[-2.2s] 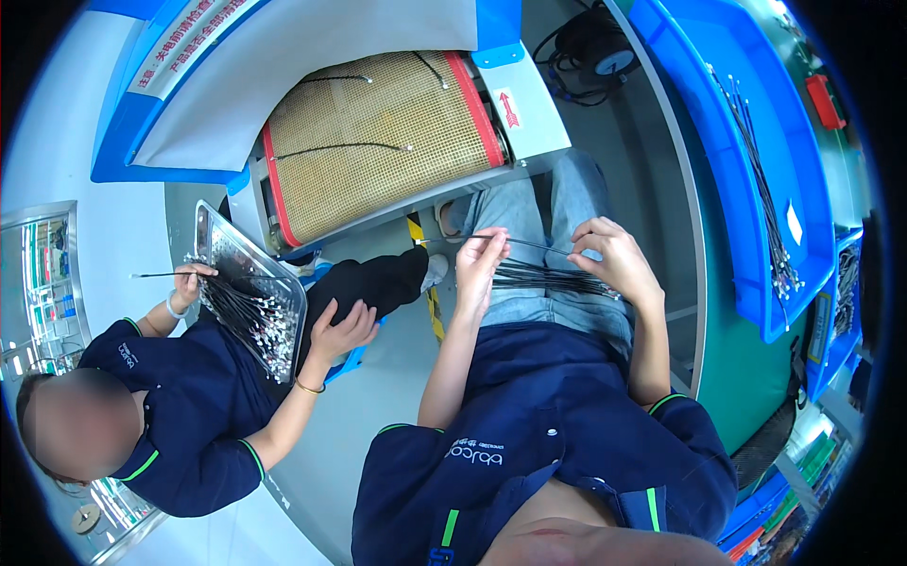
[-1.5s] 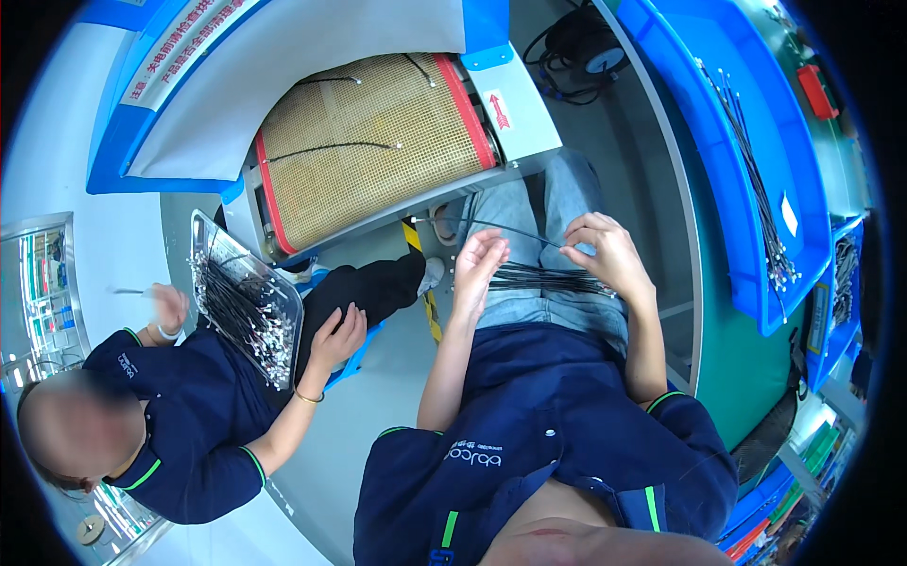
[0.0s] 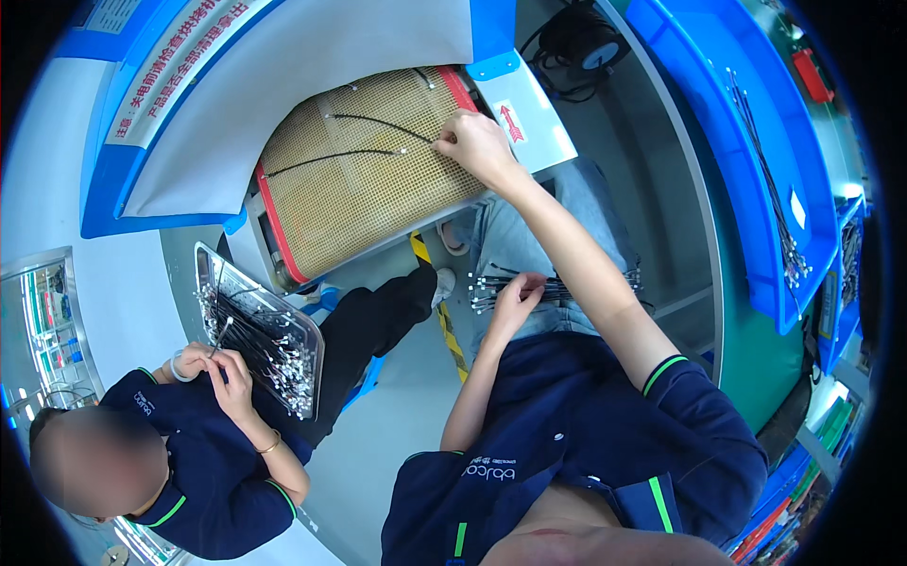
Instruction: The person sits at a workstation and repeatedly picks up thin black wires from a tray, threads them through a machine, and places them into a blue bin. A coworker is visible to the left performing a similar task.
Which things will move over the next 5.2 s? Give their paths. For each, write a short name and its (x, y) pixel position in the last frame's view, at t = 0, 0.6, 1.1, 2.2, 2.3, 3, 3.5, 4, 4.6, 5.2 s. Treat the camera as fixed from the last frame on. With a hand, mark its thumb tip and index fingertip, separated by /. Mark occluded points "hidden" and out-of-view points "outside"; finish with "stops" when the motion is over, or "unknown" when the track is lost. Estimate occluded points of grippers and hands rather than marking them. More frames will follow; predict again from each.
thin black wire with metal ends: (387, 123) (404, 98) stops
thin black wire with metal ends: hidden hidden hidden (565, 275) (568, 274) (566, 281) (566, 263) (551, 234) (554, 229) (535, 227)
left hand: (540, 288)/(542, 279) (534, 283)/(535, 273) (484, 270)/(483, 260) (526, 283)/(522, 275) (528, 282)/(524, 271) (533, 290)/(531, 279) (534, 272)/(530, 266) (522, 251)/(518, 244) (520, 243)/(521, 234) (498, 248)/(496, 239)
right hand: (440, 145)/(449, 141) (559, 264)/(561, 255) (564, 287)/(563, 279) (545, 283)/(542, 273) (548, 278)/(545, 269) (561, 291)/(557, 281) (571, 271)/(567, 258) (557, 247)/(549, 231) (554, 237)/(551, 224) (569, 227)/(564, 216)

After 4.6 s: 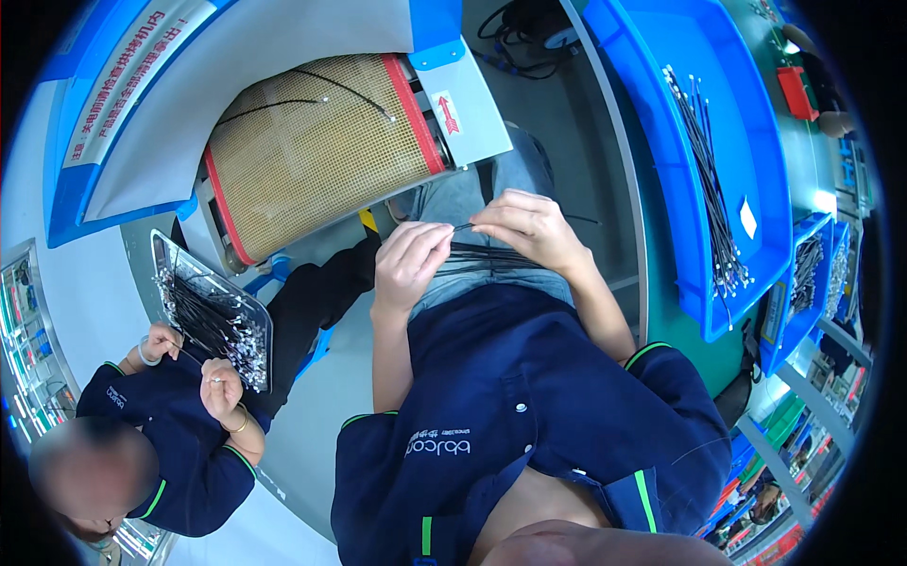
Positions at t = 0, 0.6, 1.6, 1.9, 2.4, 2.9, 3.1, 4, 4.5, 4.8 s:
thin black wire with metal ends: (479, 224) (449, 225) (445, 202) (446, 212) (446, 219) (446, 229) (439, 235) (408, 261) stops
left hand: (446, 235)/(445, 228) (426, 238)/(423, 232) (326, 254)/(322, 251) (324, 256)/(318, 253) (315, 258)/(311, 256) (308, 259)/(303, 256) (307, 257)/(301, 254) (308, 250)/(303, 247) stops
right hand: (478, 231)/(475, 220) (495, 221)/(491, 211) (541, 192)/(542, 180) (541, 193)/(541, 182) (537, 206)/(541, 201) (532, 225)/(536, 218) (531, 230)/(531, 224) (519, 271)/(515, 265) stops

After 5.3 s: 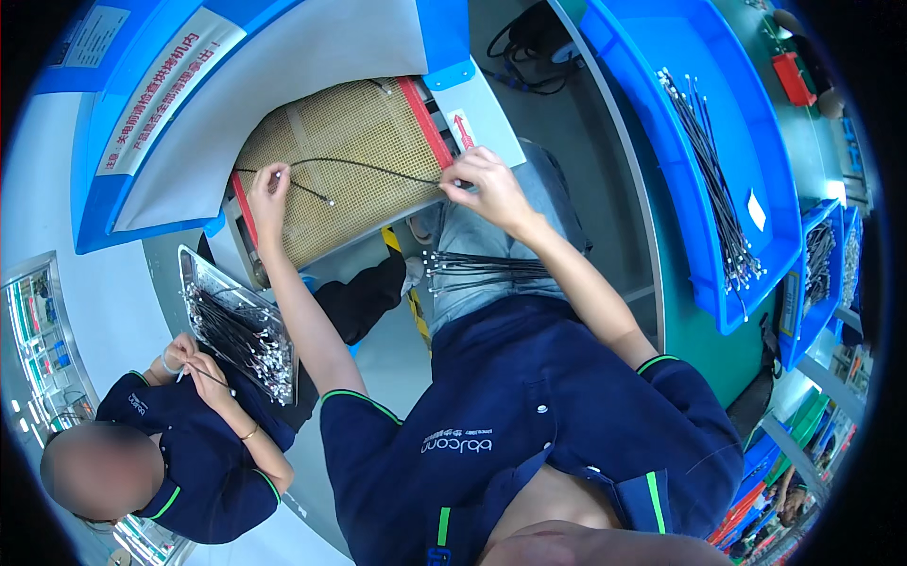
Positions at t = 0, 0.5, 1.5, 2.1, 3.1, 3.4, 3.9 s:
thin black wire with metal ends: (361, 164) (363, 152) (391, 174) stops
thin black wire with metal ends: hidden hidden hidden (503, 254) (518, 260) stops
left hand: (288, 171)/(285, 168) (295, 158)/(289, 150) (440, 257)/(441, 240) (448, 256)/(451, 246) (483, 269)/(481, 262) (479, 272)/(477, 265) (461, 270)/(459, 265)
right hand: (450, 189)/(451, 182) (441, 171)/(442, 161) (517, 266)/(517, 260) (536, 257)/(532, 252) (496, 272)/(494, 261) (502, 272)/(501, 262) (514, 265)/(507, 255)

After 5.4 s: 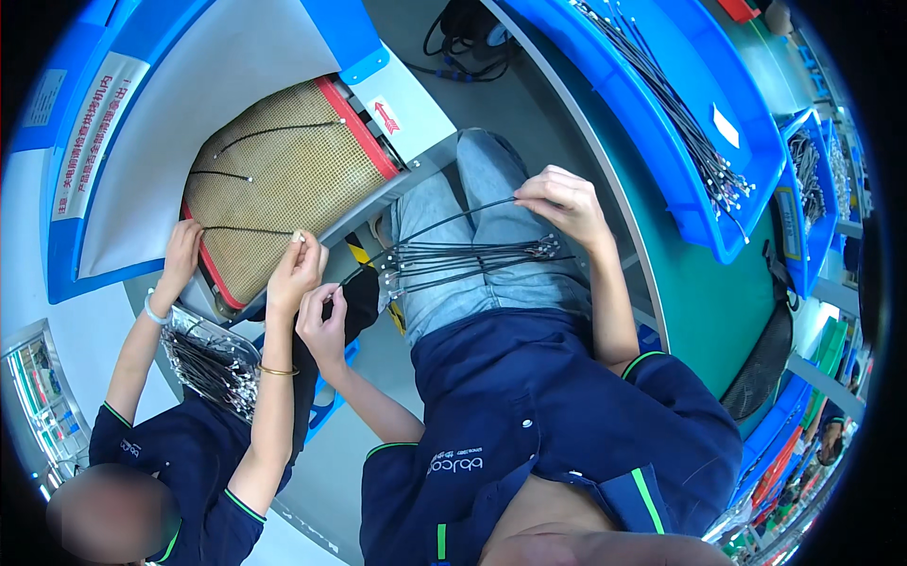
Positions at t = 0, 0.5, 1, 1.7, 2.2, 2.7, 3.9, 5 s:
thin black wire with metal ends: (422, 231) (434, 229) (427, 241) (429, 239) (378, 245) (290, 187) (306, 144) (306, 144)
left hand: (338, 290)/(332, 287) (334, 292)/(329, 288) (330, 296)/(325, 293) (329, 295)/(324, 293) (309, 272)/(305, 269) (252, 209)/(248, 205) (387, 251)/(386, 238) (401, 261)/(394, 253)
right hand: (520, 206)/(521, 195) (520, 211)/(519, 199) (517, 215)/(516, 205) (519, 225)/(522, 219) (497, 222)/(500, 216) (401, 186)/(402, 179) (481, 256)/(481, 247) (496, 238)/(492, 231)

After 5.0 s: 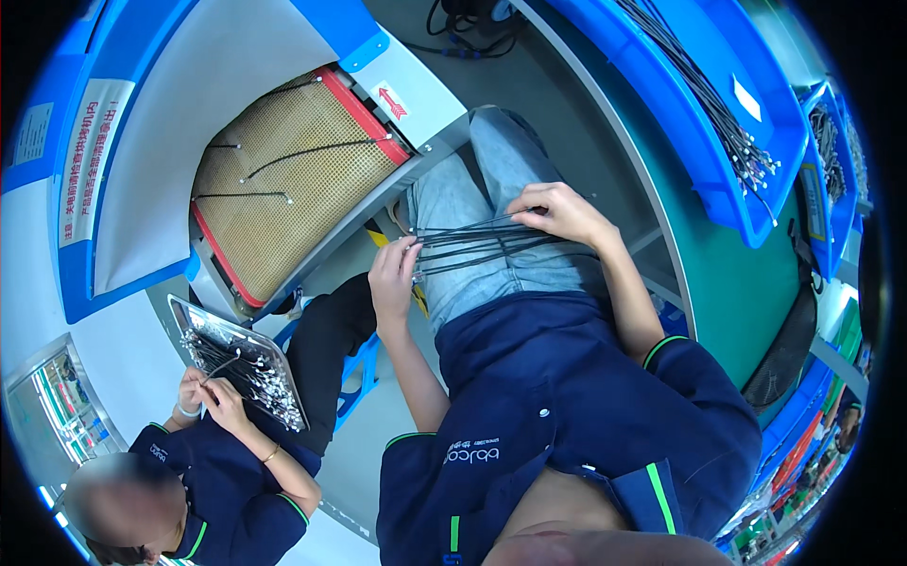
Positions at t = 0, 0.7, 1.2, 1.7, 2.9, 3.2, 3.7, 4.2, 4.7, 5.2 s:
thin black wire with metal ends: (482, 222) (503, 213) (503, 218) (501, 219) (493, 227) (496, 231) (495, 231) (498, 225) (454, 222) (452, 216)
left hand: (419, 248)/(412, 241) (441, 244)/(434, 233) (440, 247)/(436, 242) (445, 250)/(442, 244) (445, 252)/(442, 246) (450, 252)/(445, 245) (447, 251)/(445, 245) (445, 251)/(444, 245) (377, 266)/(374, 264) (358, 274)/(353, 270)
right hand: (516, 220)/(511, 213) (508, 219)/(502, 210) (506, 221)/(500, 214) (491, 236)/(482, 223) (477, 239)/(475, 230) (468, 249)/(464, 239) (467, 249)/(464, 240) (475, 244)/(473, 234) (536, 202)/(535, 193) (543, 195)/(536, 183)

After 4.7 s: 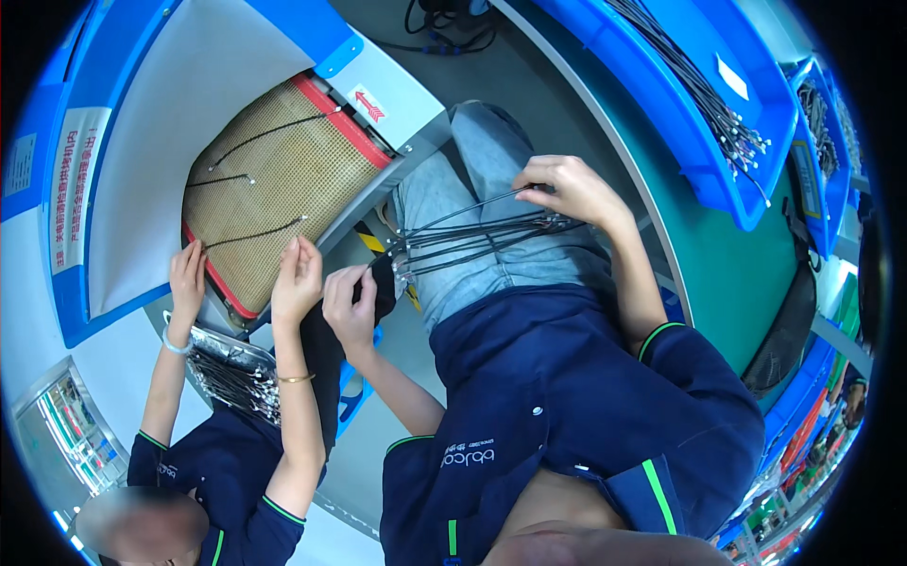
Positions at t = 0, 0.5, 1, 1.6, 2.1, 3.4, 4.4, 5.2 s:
thin black wire with metal ends: (439, 221) (436, 215) (427, 221) (429, 227) (431, 233) (420, 234) (300, 159) (300, 154)
left hand: (366, 270)/(362, 268) (348, 278)/(342, 275) (342, 285)/(337, 282) (341, 287)/(337, 285) (341, 291)/(336, 288) (334, 293)/(329, 289) (239, 187)/(236, 185) (236, 202)/(227, 190)
right hand: (522, 196)/(520, 187) (528, 188)/(520, 177) (527, 192)/(528, 184) (529, 200)/(526, 188) (531, 208)/(529, 198) (517, 215)/(520, 206) (371, 163)/(372, 155) (439, 169)/(434, 159)

